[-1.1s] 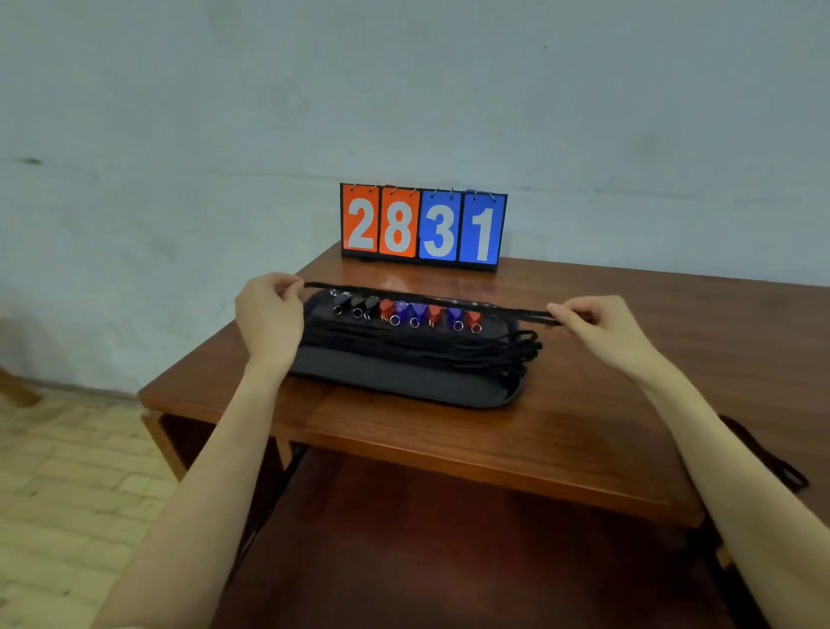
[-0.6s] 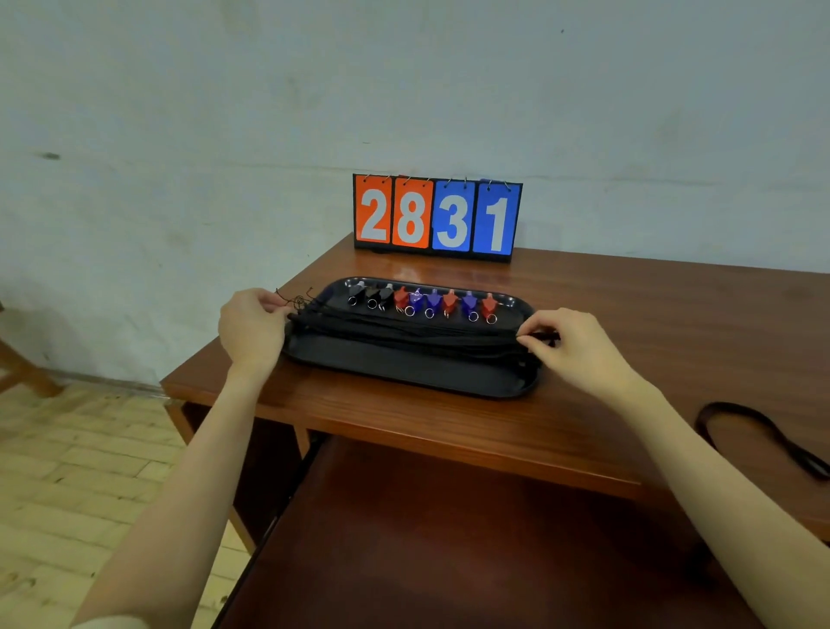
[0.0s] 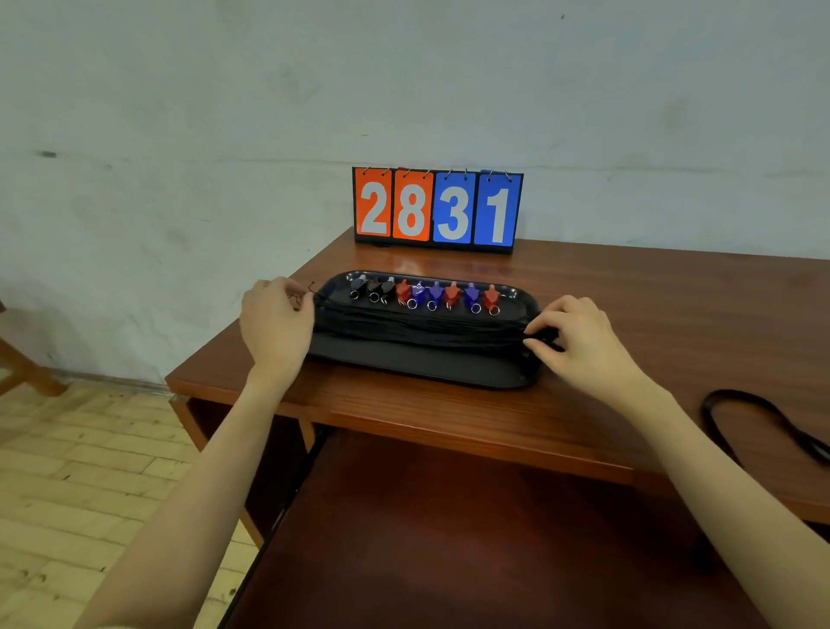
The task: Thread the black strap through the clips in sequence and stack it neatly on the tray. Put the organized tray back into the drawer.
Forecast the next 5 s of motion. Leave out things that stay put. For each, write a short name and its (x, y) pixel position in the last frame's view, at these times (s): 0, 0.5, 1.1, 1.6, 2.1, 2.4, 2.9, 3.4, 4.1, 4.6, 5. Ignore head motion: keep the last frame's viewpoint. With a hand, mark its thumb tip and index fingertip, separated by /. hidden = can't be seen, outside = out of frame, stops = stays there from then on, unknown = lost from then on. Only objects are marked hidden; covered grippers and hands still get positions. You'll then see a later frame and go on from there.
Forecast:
black strap: (733, 396) (733, 396) (780, 416) (770, 389) (559, 331) (457, 316) (420, 348) (416, 345) hidden hidden hidden
black tray with whistles and straps: (420, 331) (420, 331) (420, 331) (420, 331) (420, 331) (420, 331) (420, 331) (420, 331) (418, 329) (419, 333) (442, 367)
left hand: (307, 290)/(301, 288) (538, 355)/(543, 339) (749, 448)/(711, 436) (686, 383)/(687, 404) (405, 302)/(406, 327) (313, 289)/(315, 294) (300, 309)/(297, 309) (287, 291)/(269, 286) (290, 337)/(288, 345) (290, 345)/(289, 348) (290, 382)/(283, 360)
right hand: (527, 338)/(524, 328) (716, 352)/(706, 344) (760, 405)/(772, 413) (762, 352)/(758, 353) (647, 313)/(646, 313) (587, 305)/(585, 305) (538, 346)/(532, 342) (522, 346)/(526, 324) (526, 353)/(564, 346) (544, 373)/(555, 355) (589, 407)/(577, 382)

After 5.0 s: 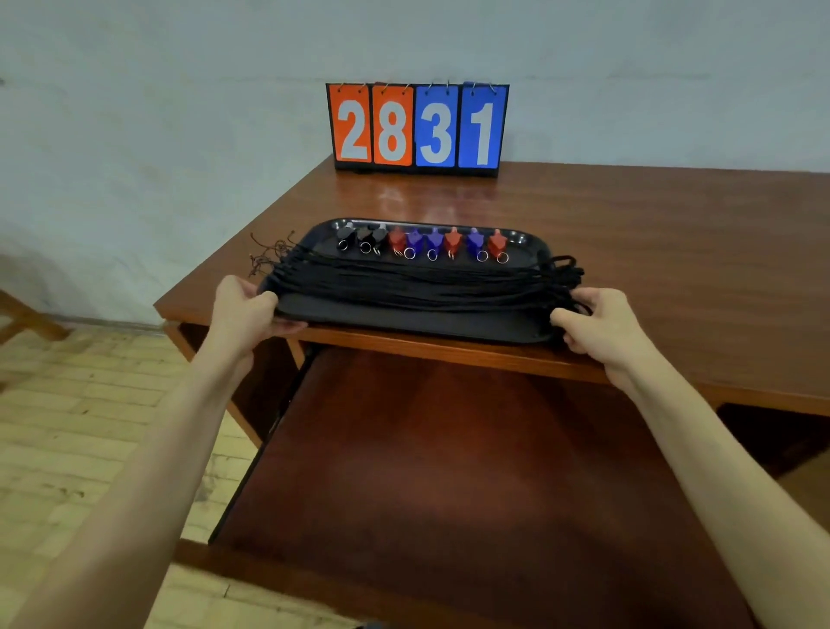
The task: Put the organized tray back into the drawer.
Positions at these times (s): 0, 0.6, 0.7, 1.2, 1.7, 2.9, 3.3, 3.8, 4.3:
black tray with whistles and straps: (415, 281) (434, 419) (433, 453) (413, 583) (447, 540) (467, 487) (458, 528) (468, 488) (468, 488)
wooden desk drawer: (480, 480) (480, 480) (480, 480) (480, 480) (480, 480) (480, 480) (480, 480) (482, 467) (491, 403)
left hand: (273, 302)/(264, 282) (229, 436)/(214, 445) (219, 472)/(206, 473) (181, 601)/(158, 625) (243, 557)/(228, 550) (310, 495)/(276, 526) (341, 594)/(323, 561) (357, 558)/(348, 525) (390, 442)/(350, 457)
right hand: (555, 315)/(546, 294) (649, 462)/(641, 409) (662, 500)/(654, 451) outside/(652, 597) (666, 611)/(650, 548) (623, 553)/(680, 497) outside/(564, 596) (517, 603)/(542, 604) (526, 473)/(535, 489)

